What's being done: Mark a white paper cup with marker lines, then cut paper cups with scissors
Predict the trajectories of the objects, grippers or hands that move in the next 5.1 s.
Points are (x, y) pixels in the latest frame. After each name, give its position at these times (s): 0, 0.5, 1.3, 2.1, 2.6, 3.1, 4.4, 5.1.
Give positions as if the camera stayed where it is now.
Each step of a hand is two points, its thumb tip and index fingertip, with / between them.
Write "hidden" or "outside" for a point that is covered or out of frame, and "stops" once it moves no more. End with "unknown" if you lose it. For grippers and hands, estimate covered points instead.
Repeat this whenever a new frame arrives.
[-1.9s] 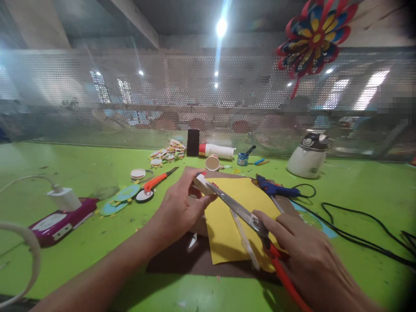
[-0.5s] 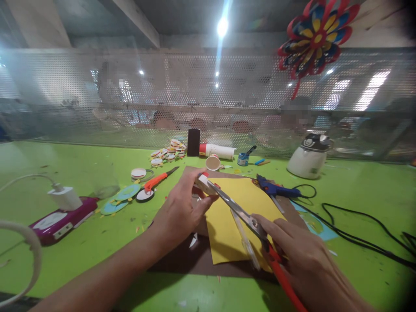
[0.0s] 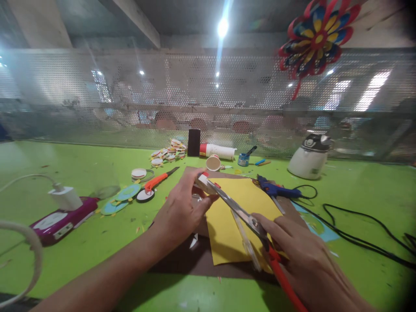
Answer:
large scissors with red and yellow handles: (256, 227) (257, 228) (258, 229) (259, 232) (259, 236) (259, 235) (259, 232) (257, 231)
left hand: (213, 194)/(209, 172) (214, 194)/(208, 171) (214, 196)/(209, 170) (213, 199)/(197, 153) (213, 200)/(198, 155) (214, 200)/(208, 161) (209, 201)/(211, 163) (209, 199)/(213, 164)
right hand: (267, 240)/(252, 220) (265, 243)/(252, 222) (268, 242)/(250, 223) (274, 241)/(255, 218) (267, 243)/(252, 219) (272, 248)/(253, 225) (273, 242)/(254, 223) (268, 243)/(254, 223)

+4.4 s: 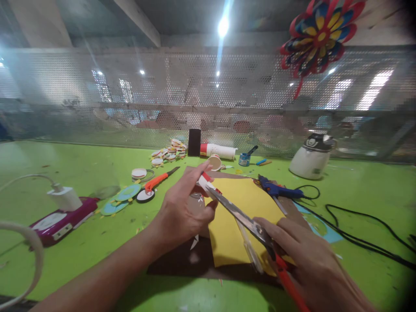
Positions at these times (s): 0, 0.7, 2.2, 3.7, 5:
large scissors with red and yellow handles: (261, 233) (259, 233) (266, 223) (264, 230) (262, 216)
cut-down white and red paper cup base: (205, 183) (206, 184) (204, 184) (209, 191) (197, 174)
left hand: (210, 201)/(211, 163) (210, 199)/(214, 163) (218, 194)/(206, 174) (211, 199)/(218, 167) (205, 185)/(199, 162)
right hand: (276, 244)/(256, 224) (270, 245)/(255, 224) (274, 238)/(259, 229) (275, 238)/(257, 220) (271, 223)/(257, 214)

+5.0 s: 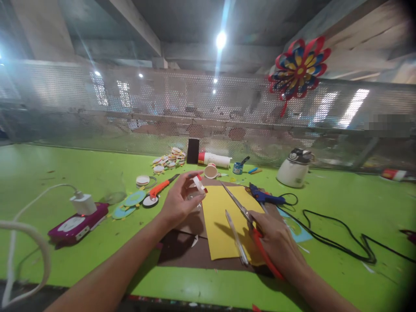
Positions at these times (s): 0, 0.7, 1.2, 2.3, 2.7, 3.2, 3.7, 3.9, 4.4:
large scissors with red and yellow handles: (250, 220) (249, 222) (252, 217) (252, 199) (243, 193) (251, 196) (242, 189) (235, 190) (251, 203)
cut-down white and red paper cup base: (199, 185) (199, 187) (200, 188) (212, 207) (220, 204) (234, 208) (232, 198) (229, 202) (200, 172)
left hand: (206, 195)/(201, 176) (206, 196)/(196, 180) (206, 199)/(196, 177) (211, 215)/(221, 195) (218, 218)/(223, 194) (226, 224)/(235, 195) (223, 184)/(238, 189) (226, 195)/(236, 190) (200, 178)/(204, 164)
right hand: (257, 226)/(246, 218) (254, 227)/(244, 221) (257, 222)/(249, 213) (246, 203)/(242, 193) (232, 198)/(227, 196) (238, 208)/(230, 193) (245, 198)/(237, 169) (242, 202)/(232, 169) (242, 209)/(236, 204)

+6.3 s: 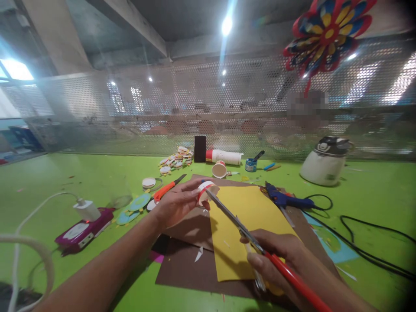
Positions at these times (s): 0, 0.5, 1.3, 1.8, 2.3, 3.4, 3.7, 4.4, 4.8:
right hand: (242, 256)/(243, 259) (243, 251)/(243, 259) (242, 250)/(243, 254) (242, 250)/(241, 254) (241, 251)/(245, 258) (244, 250)/(247, 252) (251, 241)/(262, 266) unknown

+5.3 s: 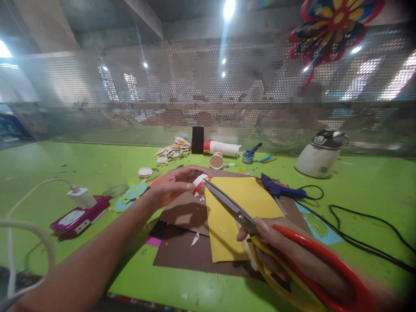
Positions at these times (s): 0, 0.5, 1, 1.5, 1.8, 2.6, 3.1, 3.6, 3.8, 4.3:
left hand: (196, 187)/(209, 175) (195, 188)/(208, 176) (193, 187)/(208, 178) (191, 180)/(207, 175) (190, 179)/(205, 175) (195, 184)/(209, 179) stops
right hand: (254, 216)/(241, 247) (257, 213)/(258, 259) (260, 220)/(275, 278) (261, 218)/(255, 261) (253, 217)/(238, 246) (251, 245)/(236, 236) (263, 247)/(244, 236) unknown

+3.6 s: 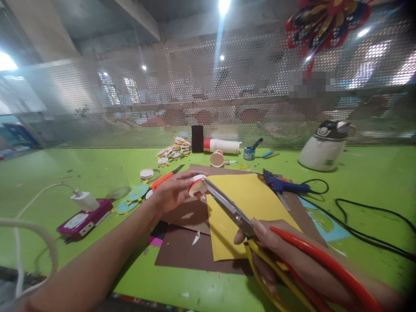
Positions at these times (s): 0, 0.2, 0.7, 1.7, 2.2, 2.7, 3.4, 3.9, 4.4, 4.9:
cut-down white and red paper cup base: (198, 185) (198, 186) (198, 186) (199, 187) (199, 186) (199, 186) (200, 187) (199, 186) (197, 184) (196, 173)
left hand: (193, 181)/(205, 175) (193, 182)/(204, 175) (193, 184)/(205, 176) (193, 185)/(205, 176) (193, 185)/(205, 176) (194, 185)/(207, 176) (195, 185)/(206, 177) (194, 184)/(207, 177) (190, 187)/(205, 175) (196, 185)/(197, 163)

